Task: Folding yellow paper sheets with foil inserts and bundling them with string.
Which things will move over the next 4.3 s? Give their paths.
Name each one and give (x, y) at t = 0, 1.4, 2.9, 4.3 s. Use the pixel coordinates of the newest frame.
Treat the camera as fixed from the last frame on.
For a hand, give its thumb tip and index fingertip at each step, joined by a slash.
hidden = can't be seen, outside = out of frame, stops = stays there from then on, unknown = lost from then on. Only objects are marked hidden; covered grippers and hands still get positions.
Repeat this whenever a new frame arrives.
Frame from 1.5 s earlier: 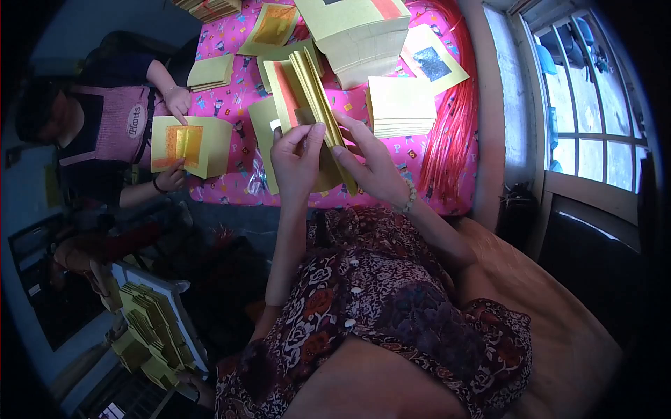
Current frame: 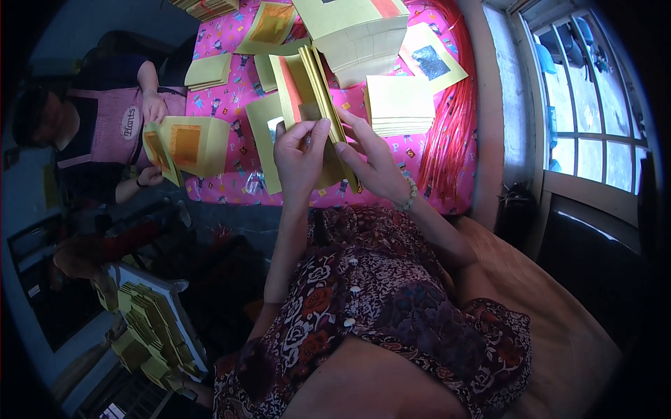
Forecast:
bunch of yellow sheets with silver foil: (312, 110) (305, 107) (337, 139) (332, 97)
single yellow sheet with silver foil: hidden hidden (446, 80) (428, 62)
left hand: (327, 121)/(323, 128) (328, 124)/(325, 126) (295, 149)/(314, 149) (379, 123)/(364, 122)

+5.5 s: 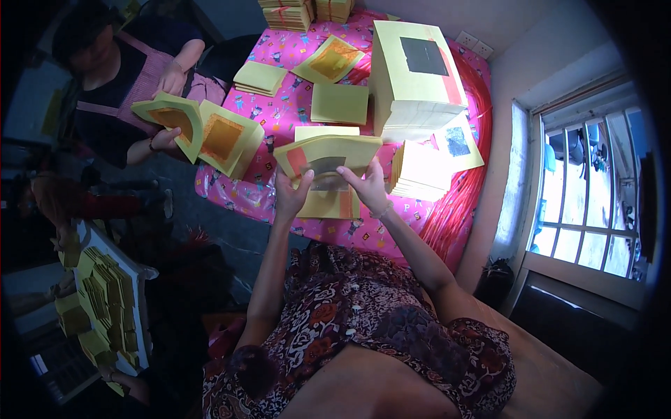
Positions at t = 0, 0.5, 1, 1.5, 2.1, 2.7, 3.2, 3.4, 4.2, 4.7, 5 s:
bunch of yellow sheets with silver foil: (327, 162) (328, 150) (325, 179) (327, 181) (327, 172) stops
left hand: (309, 172)/(299, 157) (308, 167)/(306, 162) (307, 185)/(309, 179) (281, 185)/(280, 168) (308, 182)/(297, 172) (308, 185)/(294, 170) (307, 185)/(297, 177) (308, 186)/(298, 179) (320, 190)/(308, 184) (329, 195)/(310, 182) (328, 195)/(308, 181)
right hand: (339, 170)/(349, 147) (347, 163)/(351, 145) (364, 174)/(364, 164) (357, 187)/(355, 181) (353, 182)/(361, 188) (351, 186)/(365, 195) (351, 185)/(363, 196) (351, 184)/(363, 195) (349, 185)/(358, 186) (342, 193)/(350, 192) (343, 196)/(350, 192)

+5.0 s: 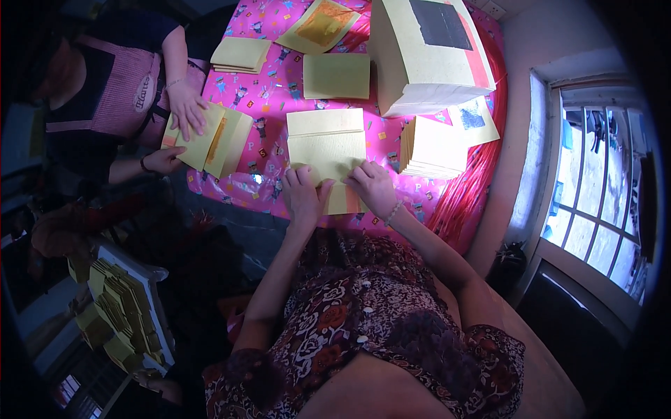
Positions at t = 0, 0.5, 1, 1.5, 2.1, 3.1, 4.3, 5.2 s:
bunch of yellow sheets with silver foil: (327, 158) (328, 157) (327, 157) (327, 149) (407, 155) (422, 145) (438, 142) (438, 142)
bunch of yellow sheets with silver foil: (338, 197) (338, 197) (338, 197) (338, 197) (338, 197) (338, 197) (338, 197) (329, 159)
left hand: (331, 182)/(307, 168) (318, 181)/(308, 167) (304, 181)/(302, 169) (290, 166)/(274, 163) (376, 166)/(376, 149) (397, 155)/(393, 143) (401, 153)/(393, 131) (318, 207)/(315, 198)
right hand: (347, 182)/(355, 178) (347, 182)/(356, 173) (344, 182)/(351, 167) (342, 177)/(344, 173) (428, 174)/(435, 161) (439, 159)/(446, 147) (452, 143)/(455, 137) (351, 203)/(356, 193)

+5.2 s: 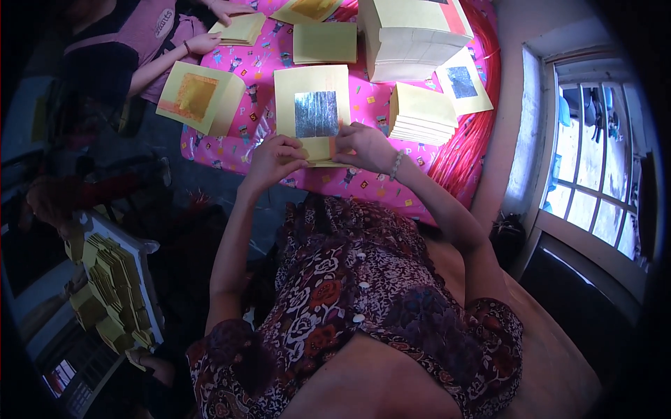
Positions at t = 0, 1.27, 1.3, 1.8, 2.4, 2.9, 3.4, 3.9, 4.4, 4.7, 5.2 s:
bunch of yellow sheets with silver foil: (313, 114) (314, 112) (315, 111) (314, 97) (313, 100) (314, 101) (315, 98) (313, 94) stops
left hand: (304, 165)/(300, 157) (282, 131)/(282, 123) (282, 128)/(282, 122) (286, 111)/(277, 119) (285, 112)/(279, 120) (286, 110)/(279, 116) (291, 108)/(282, 104) (309, 116)/(298, 109) (308, 114)/(296, 108) (306, 114)/(296, 104) (285, 115)/(282, 112)
right hand: (337, 162)/(342, 152) (345, 139)/(346, 127) (345, 135)/(347, 122) (341, 107)/(352, 112) (341, 109)/(354, 114) (341, 108)/(356, 114) (341, 110)/(344, 107) (328, 116)/(327, 107) (325, 117)/(328, 108) (326, 113)/(330, 106) (322, 119)/(326, 104)

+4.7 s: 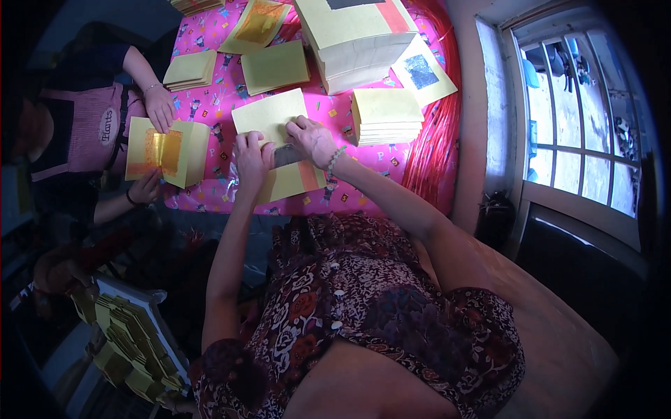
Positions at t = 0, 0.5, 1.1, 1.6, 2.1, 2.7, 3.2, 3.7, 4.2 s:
bunch of yellow sheets with silver foil: (272, 120) (271, 124) (274, 122) (275, 118) (377, 122) (386, 108) (387, 115) stops
left hand: (270, 143)/(259, 136) (251, 148)/(248, 146) (245, 142)/(238, 144) (234, 130)/(235, 127) (332, 132)/(329, 121) (349, 118)/(344, 117) (354, 129)/(340, 120) (352, 130)/(346, 126) (355, 135)/(351, 129)
right hand: (289, 139)/(292, 131) (286, 145)/(287, 130) (286, 146)/(280, 140) (282, 142)/(280, 137) (390, 125)/(395, 111) (398, 115)/(402, 103) (401, 125)/(404, 113) (398, 131)/(407, 112) (399, 132)/(405, 111)

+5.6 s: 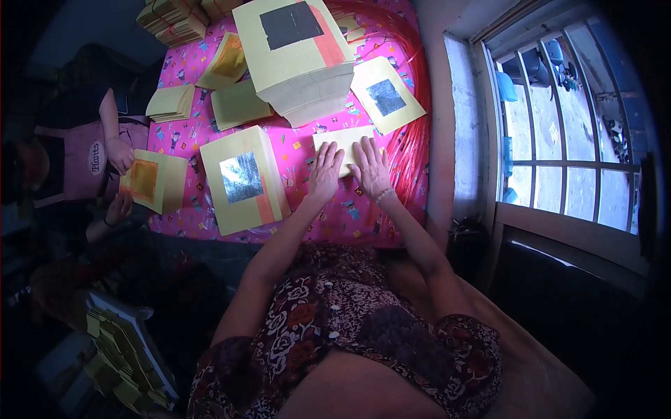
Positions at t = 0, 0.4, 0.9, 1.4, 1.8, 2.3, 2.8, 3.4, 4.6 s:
bunch of yellow sheets with silver foil: (240, 178) (240, 178) (240, 178) (240, 178) (240, 180) (240, 180) (241, 179) (239, 177) (237, 161)
left hand: (334, 166)/(341, 149) (319, 167)/(327, 149) (250, 230)/(241, 209) (253, 226)/(248, 209) (251, 221)/(248, 214) (251, 219)/(248, 213) (251, 219)/(248, 214) (249, 216)/(245, 212) (224, 176)/(212, 167)
right hand: (350, 165)/(357, 142) (350, 153)/(357, 136) (298, 191)/(299, 172) (281, 220)/(274, 203) (276, 213)/(281, 204) (276, 210)/(281, 201) (279, 214)/(279, 205) (277, 213)/(279, 203) (264, 162)/(277, 161)

